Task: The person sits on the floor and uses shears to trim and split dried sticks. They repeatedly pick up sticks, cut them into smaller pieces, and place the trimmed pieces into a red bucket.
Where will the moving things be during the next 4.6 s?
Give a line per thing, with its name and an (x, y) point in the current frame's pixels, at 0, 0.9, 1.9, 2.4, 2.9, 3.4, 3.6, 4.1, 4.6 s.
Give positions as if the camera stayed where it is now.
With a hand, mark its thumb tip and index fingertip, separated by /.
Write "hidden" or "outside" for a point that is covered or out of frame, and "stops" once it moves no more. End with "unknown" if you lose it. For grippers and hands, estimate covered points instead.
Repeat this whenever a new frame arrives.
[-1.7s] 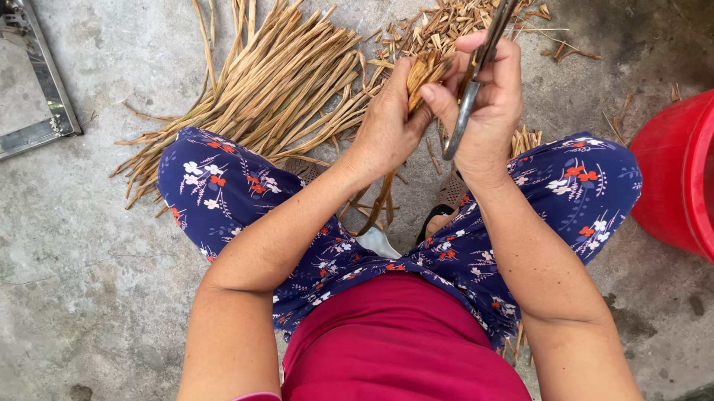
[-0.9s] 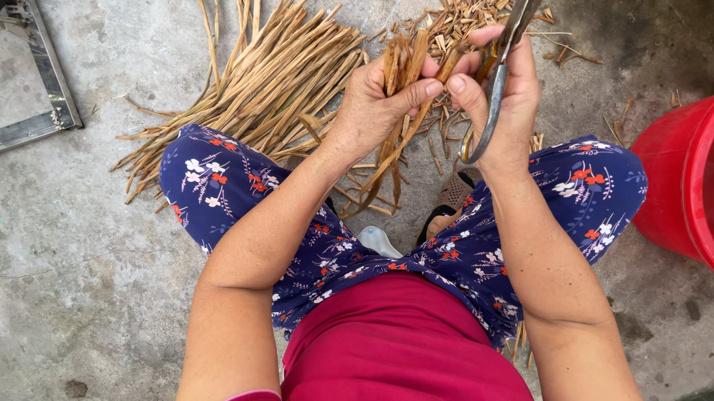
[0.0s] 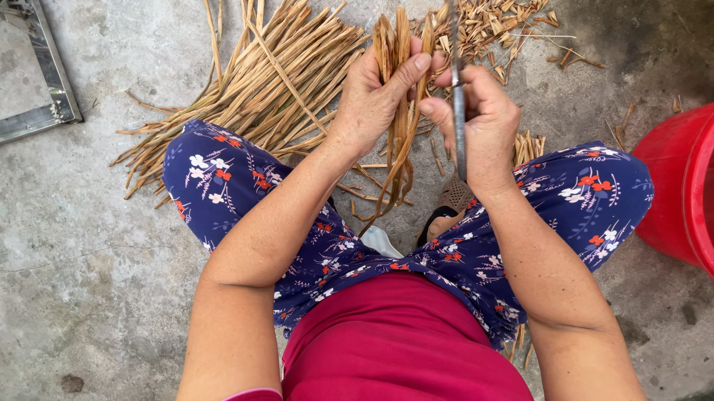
large metal shears: (456, 72) (493, 77) (488, 74) (440, 78) (455, 78) (521, 72) (533, 81) (522, 83) (532, 31)
bundle of dried stalks: (399, 100) (421, 117) (399, 101) (402, 99) (403, 96) (304, 103) (282, 105) (307, 81) (413, 33)
left hand: (420, 58)/(421, 48) (442, 90)/(435, 18) (423, 61)/(426, 48) (412, 55)/(420, 45) (400, 40)/(414, 39) unknown
right hand: (422, 102)/(443, 85) (441, 82)/(480, 56) (434, 95)/(475, 51) (400, 112)/(443, 69) (422, 96)/(439, 80) (495, 86)/(487, 85) (503, 99)/(499, 96) (485, 100)/(491, 89) (465, 68)/(507, 27)

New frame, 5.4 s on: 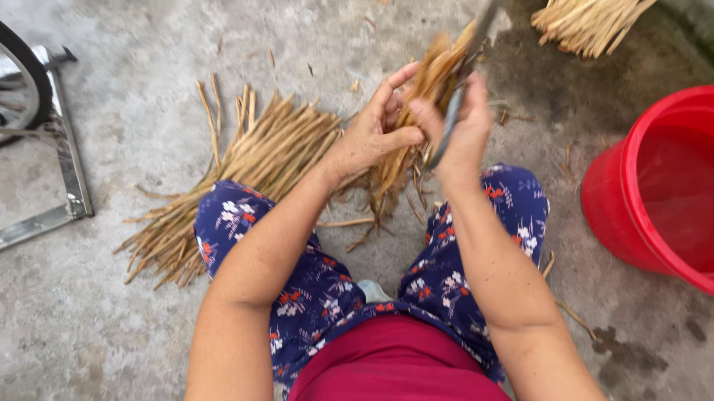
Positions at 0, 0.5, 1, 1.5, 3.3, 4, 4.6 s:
large metal shears: (460, 89) (648, 146) (559, 180) (519, 194) hidden (436, 102) (494, 71)
bundle of dried stalks: (413, 117) (477, 107) (500, 201) (514, 257) hidden hidden hidden
left hand: (421, 134)/(412, 68) (376, 123)/(366, 115) (350, 135)/(347, 115) (322, 155)/(321, 139) (299, 120)/(295, 133) (411, 165)/(394, 110) (408, 152)/(412, 125)
right hand: (413, 96)/(441, 70) (656, 91)/(654, 105) unknown

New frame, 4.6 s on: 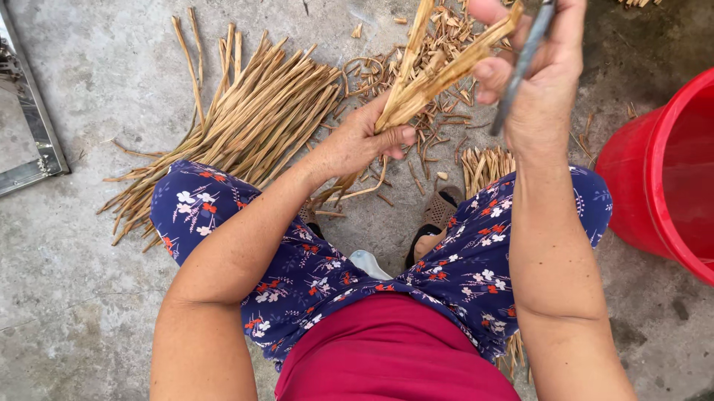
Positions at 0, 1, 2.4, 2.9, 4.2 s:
large metal shears: (533, 39) (500, 62) (485, 64) (461, 74) (416, 99)
bundle of dried stalks: (407, 102) (407, 130) (370, 115) (363, 109) (371, 114)
left hand: (414, 130)/(422, 95) (418, 135)/(429, 117) (389, 90)/(395, 81) (392, 92)/(392, 85) (389, 83)/(395, 83)
right hand: (474, 57)/outside (448, 77)/(477, 23) (434, 84)/(463, 45) (424, 96)/(449, 45) (390, 130)/(408, 110)

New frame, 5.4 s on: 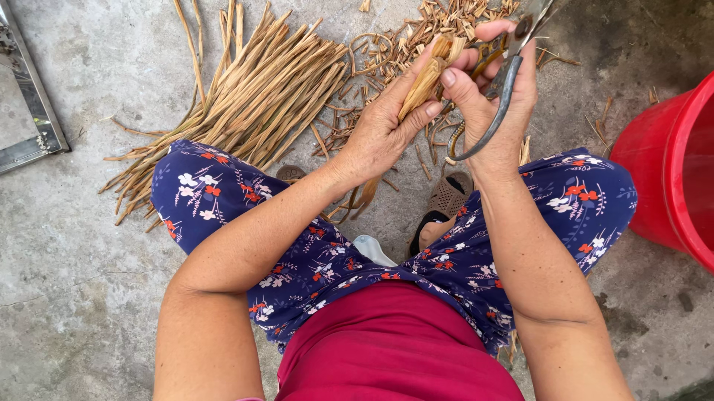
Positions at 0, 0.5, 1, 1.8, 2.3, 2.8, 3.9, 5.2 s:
large metal shears: (513, 53) (517, 48) (542, 51) (426, 71) (424, 77) (449, 66) (456, 67) (497, 51)
bundle of dried stalks: (407, 111) (388, 107) (397, 110) (375, 99) (378, 100) (383, 104) (403, 114) (391, 114)
left hand: (437, 111)/(430, 49) (428, 102)/(423, 82) (432, 105)/(440, 95) (404, 70)/(400, 60) (403, 70)/(399, 62) (400, 73)/(404, 64) (431, 109)/(427, 65) (419, 95)/(426, 84)
right hand: (442, 71)/(483, 35) (447, 76)/(485, 36) (458, 73)/(504, 26) (386, 119)/(434, 62) (384, 116)/(424, 69) (406, 92)/(430, 58) (421, 84)/(445, 51) (435, 72)/(472, 29)

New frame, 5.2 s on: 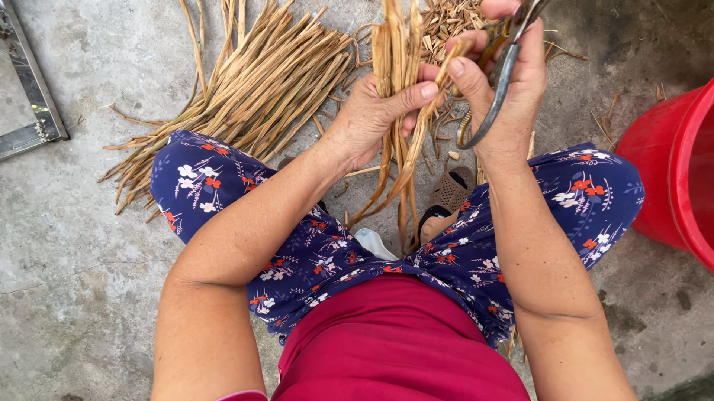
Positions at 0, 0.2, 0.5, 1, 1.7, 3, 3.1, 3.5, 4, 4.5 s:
large metal shears: (509, 42) (458, 61) (426, 67) (422, 71) (451, 56) (499, 43) (500, 42) (502, 43) (420, 68) (420, 69)
bundle of dried stalks: (397, 106) (386, 96) (382, 94) (385, 92) (398, 91) (399, 101) (401, 101) (403, 101) (378, 89) (383, 90)
left hand: (427, 87)/(434, 76) (408, 61)/(411, 45) (400, 53)/(402, 38) (404, 52)/(402, 43) (409, 66)/(428, 56) (427, 91)/(432, 80) (429, 94)/(433, 82) (429, 90)/(430, 81) (395, 52)/(398, 45) (394, 52)/(396, 46)
right hand: (444, 63)/(483, 19) (412, 95)/(457, 34) (388, 112)/(427, 51) (388, 105)/(413, 61) (413, 81)/(438, 44) (446, 64)/(474, 27) (448, 62)/(476, 24) (446, 57)/(481, 22) (383, 115)/(423, 54) (389, 101)/(412, 66)

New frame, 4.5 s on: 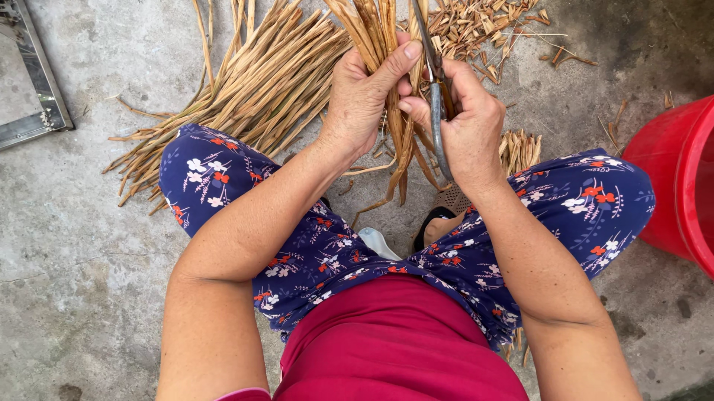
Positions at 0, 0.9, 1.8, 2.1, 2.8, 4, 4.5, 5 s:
large metal shears: (434, 69) (479, 53) (499, 50) (488, 50) (514, 42) (475, 55) hidden hidden
bundle of dried stalks: (396, 89) (415, 94) (422, 99) (432, 89) (417, 98) (420, 95) (426, 53) hidden
left hand: (409, 51)/(411, 45) (423, 70)/(439, 61) (442, 88)/(439, 46) (448, 95)/(431, 41) (441, 90)/(442, 81) (443, 105)/(439, 73) (397, 64)/(394, 52) (374, 73)/(368, 53)
right hand: (401, 101)/(426, 67) (436, 73)/(463, 39) (448, 56)/(487, 34) (433, 61)/(482, 28) (459, 58)/(494, 15) (422, 75)/(462, 29) unknown

